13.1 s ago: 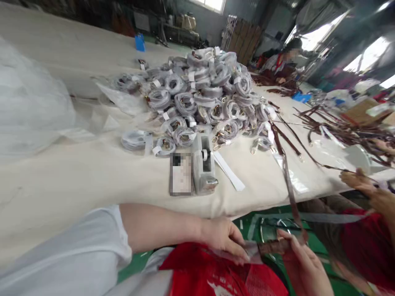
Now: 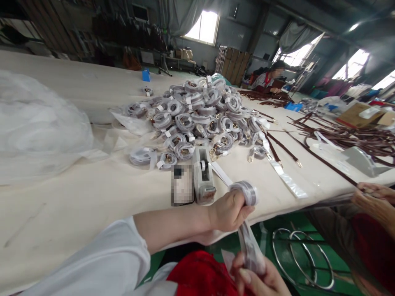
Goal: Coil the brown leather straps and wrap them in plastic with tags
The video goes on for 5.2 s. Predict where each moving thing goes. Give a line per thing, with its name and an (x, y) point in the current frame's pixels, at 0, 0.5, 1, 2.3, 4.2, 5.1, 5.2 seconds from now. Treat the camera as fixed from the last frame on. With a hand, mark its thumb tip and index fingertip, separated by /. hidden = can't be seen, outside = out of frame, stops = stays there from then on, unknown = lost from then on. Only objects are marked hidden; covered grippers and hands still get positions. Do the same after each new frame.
brown leather strap in translucent plastic sleeve: (247, 218) (269, 237) (251, 228) (252, 252) hidden (224, 283) (223, 282)
white paper tag strip: (223, 175) (223, 175) (223, 175) (223, 175) (215, 172) (213, 171) (213, 171)
left hand: (254, 211)/(250, 208) (267, 231)/(251, 246) (258, 220)/(259, 231) (265, 253)/(265, 235) unknown
right hand: (238, 268)/(230, 267) (276, 234)/(268, 231) (254, 232)/(247, 220) (258, 255)/(255, 250) (227, 187)/(230, 184) (229, 185)/(230, 189) (229, 185)/(230, 189)

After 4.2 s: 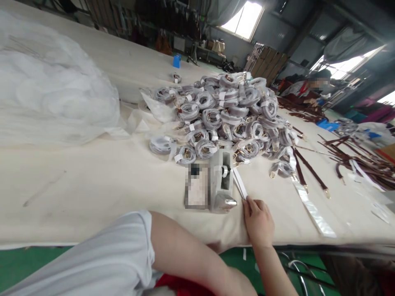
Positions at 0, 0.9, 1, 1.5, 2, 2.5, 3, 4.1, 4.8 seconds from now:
brown leather strap in translucent plastic sleeve: hidden outside outside outside outside outside outside (253, 259) outside
white paper tag strip: (240, 184) (239, 183) (239, 183) (245, 182) (239, 200) (240, 200) (240, 200) (296, 289) outside
right hand: (244, 201)/(246, 197) (247, 199)/(246, 203) (247, 199)/(246, 203) (250, 198)/(250, 199) (244, 220)/(244, 214) (246, 218)/(245, 218) (247, 219)/(245, 218) outside outside

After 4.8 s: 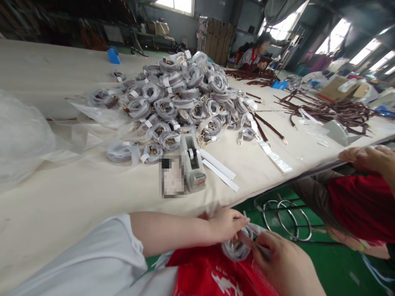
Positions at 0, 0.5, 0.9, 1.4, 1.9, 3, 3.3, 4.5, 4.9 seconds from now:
brown leather strap in translucent plastic sleeve: (238, 244) (237, 272) (243, 275) (246, 265) (244, 266) (245, 263) (246, 265) hidden hidden
white paper tag strip: (252, 238) (254, 256) (261, 271) (266, 244) (259, 240) (253, 239) (251, 243) hidden hidden
left hand: (251, 220)/(247, 229) (251, 246)/(248, 257) (257, 252)/(251, 262) (260, 256)/(248, 258) (256, 250)/(249, 254) (254, 252)/(247, 237) (249, 258)/(247, 240) unknown
right hand: (251, 241)/(260, 254) (253, 256)/(257, 266) (269, 267)/(278, 281) (268, 230)/(256, 235) (252, 242)/(248, 245) (249, 253)/(250, 251) (246, 250)/(250, 256) (215, 185)/(211, 177) (200, 188)/(203, 193)

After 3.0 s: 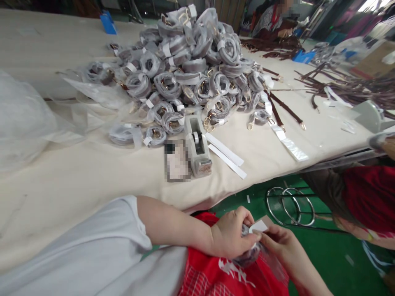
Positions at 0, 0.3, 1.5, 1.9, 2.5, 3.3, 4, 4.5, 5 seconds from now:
brown leather strap in translucent plastic sleeve: (248, 248) (249, 249) hidden hidden hidden (246, 201) (249, 203) (249, 212) (248, 214)
white paper tag strip: (258, 227) (255, 230) hidden hidden hidden (247, 195) (251, 195) (252, 197) (247, 197)
small piece of clear tape: hidden hidden hidden (207, 174) (245, 194) (246, 199) (251, 196) hidden hidden
left hand: (259, 239)/(252, 224) (252, 244)/(251, 226) unknown
right hand: (254, 239)/(254, 237) (250, 236)/(254, 241) (222, 172)/(217, 163) (205, 175)/(207, 179) (246, 196)/(245, 198) (248, 202)/(242, 209) (246, 212)/(240, 215) (259, 210)/(251, 204) (250, 214)/(248, 208)

